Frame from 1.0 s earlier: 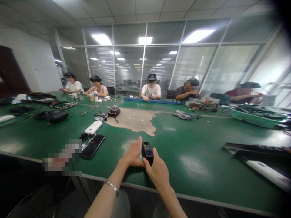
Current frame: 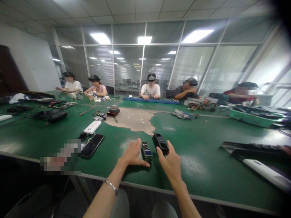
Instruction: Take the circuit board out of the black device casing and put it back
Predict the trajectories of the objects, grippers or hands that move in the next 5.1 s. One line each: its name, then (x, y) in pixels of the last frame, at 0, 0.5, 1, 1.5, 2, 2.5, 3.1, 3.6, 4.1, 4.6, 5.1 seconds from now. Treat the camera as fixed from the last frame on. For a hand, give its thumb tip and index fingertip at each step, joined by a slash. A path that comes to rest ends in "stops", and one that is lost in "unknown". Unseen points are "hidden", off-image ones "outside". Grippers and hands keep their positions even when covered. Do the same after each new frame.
black device casing: (161, 144) (166, 152) (164, 153) (162, 151) (148, 147) (147, 151) (146, 151) (155, 142) (164, 152) (163, 153) (160, 150)
left hand: (148, 168)/(142, 140) (148, 167)/(143, 143) (149, 167)/(143, 142) (148, 168)/(143, 142) (147, 167)/(142, 140) (145, 165)/(140, 137) (144, 163)/(141, 137) (148, 168)/(141, 138) stops
right hand: (160, 148)/(168, 141) (166, 156)/(174, 149) (162, 157)/(173, 150) (162, 153)/(170, 146) (148, 149)/(156, 140) (147, 155)/(153, 145) (145, 155)/(153, 146) (155, 145)/(164, 138) (164, 155)/(171, 148) (161, 156)/(173, 149) (160, 153)/(168, 146)

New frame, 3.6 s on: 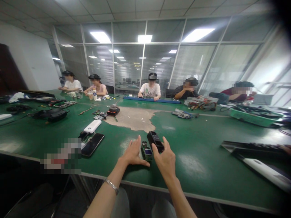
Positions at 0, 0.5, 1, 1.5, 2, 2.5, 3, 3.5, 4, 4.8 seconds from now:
black device casing: (156, 142) (164, 152) (164, 152) (161, 149) (148, 146) (147, 149) (147, 151) (147, 150) (154, 143) (166, 151)
left hand: (148, 167)/(141, 137) (148, 168)/(143, 140) (149, 168)/(143, 141) (149, 167)/(143, 142) (148, 166)/(143, 142) (146, 164)/(140, 136) (145, 164)/(141, 137) (144, 161)/(141, 137) (149, 166)/(142, 138) unknown
right hand: (155, 145)/(164, 137) (164, 154)/(172, 148) (162, 155)/(173, 148) (160, 152)/(169, 145) (148, 149)/(157, 140) (146, 153)/(154, 144) (145, 156)/(154, 148) (145, 154)/(155, 144) (154, 146)/(163, 138) (164, 155)/(175, 148)

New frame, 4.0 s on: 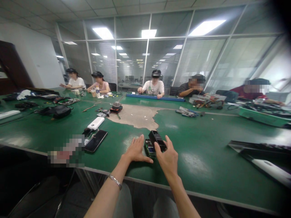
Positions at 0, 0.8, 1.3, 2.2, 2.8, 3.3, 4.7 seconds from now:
black device casing: (157, 140) (169, 149) (169, 149) (169, 150) (169, 150) (157, 142) (151, 149)
right hand: (158, 143)/(167, 136) (167, 153)/(179, 146) (167, 153)/(179, 146) (169, 153)/(177, 147) (169, 154)/(177, 147) (156, 144)/(165, 137) (150, 153)/(158, 144)

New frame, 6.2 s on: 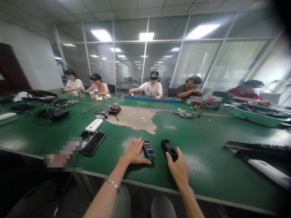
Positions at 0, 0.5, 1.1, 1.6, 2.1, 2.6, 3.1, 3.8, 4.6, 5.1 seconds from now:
black device casing: (169, 150) (168, 151) (167, 150) (151, 146) (149, 149) (149, 149) (150, 145) (172, 151) (171, 152) (163, 148)
right hand: (169, 153)/(178, 148) (166, 155)/(178, 148) (165, 152)/(174, 146) (149, 148)/(158, 140) (148, 153)/(157, 144) (146, 154)/(156, 145) (149, 149)/(157, 140) (172, 154)/(181, 148) (169, 156)/(181, 150) (162, 151)/(171, 143)

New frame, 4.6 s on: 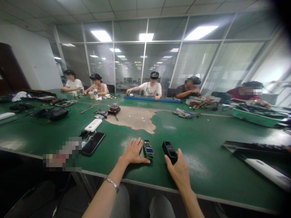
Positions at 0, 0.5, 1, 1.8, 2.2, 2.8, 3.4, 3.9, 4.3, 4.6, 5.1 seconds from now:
black device casing: (170, 152) (161, 147) (149, 146) (149, 150) (149, 147) (169, 149) (168, 151) (167, 151) (166, 151) (156, 144) (147, 148)
right hand: (167, 156)/(180, 149) (160, 151)/(170, 143) (148, 149)/(156, 140) (145, 154)/(156, 145) (147, 150)/(156, 141) (168, 152)/(178, 146) (166, 155)/(176, 148) (166, 156)/(175, 148) (165, 154)/(175, 147) (155, 147)/(164, 139) (147, 151)/(155, 142)

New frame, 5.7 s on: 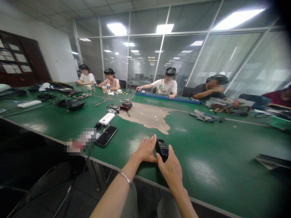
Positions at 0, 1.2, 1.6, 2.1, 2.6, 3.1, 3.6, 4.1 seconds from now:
black device casing: (162, 150) (184, 155) (183, 154) (169, 147) (163, 148) (162, 151) (163, 149) (182, 150)
left hand: (159, 161)/(157, 135) (165, 165)/(157, 135) unknown
right hand: (159, 153)/(170, 145) (180, 157)/(194, 153) (179, 157)/(193, 153) (167, 148)/(179, 142) (162, 150)/(172, 142) (160, 155)/(171, 148) (162, 151)/(173, 144) (181, 152)/(195, 148)

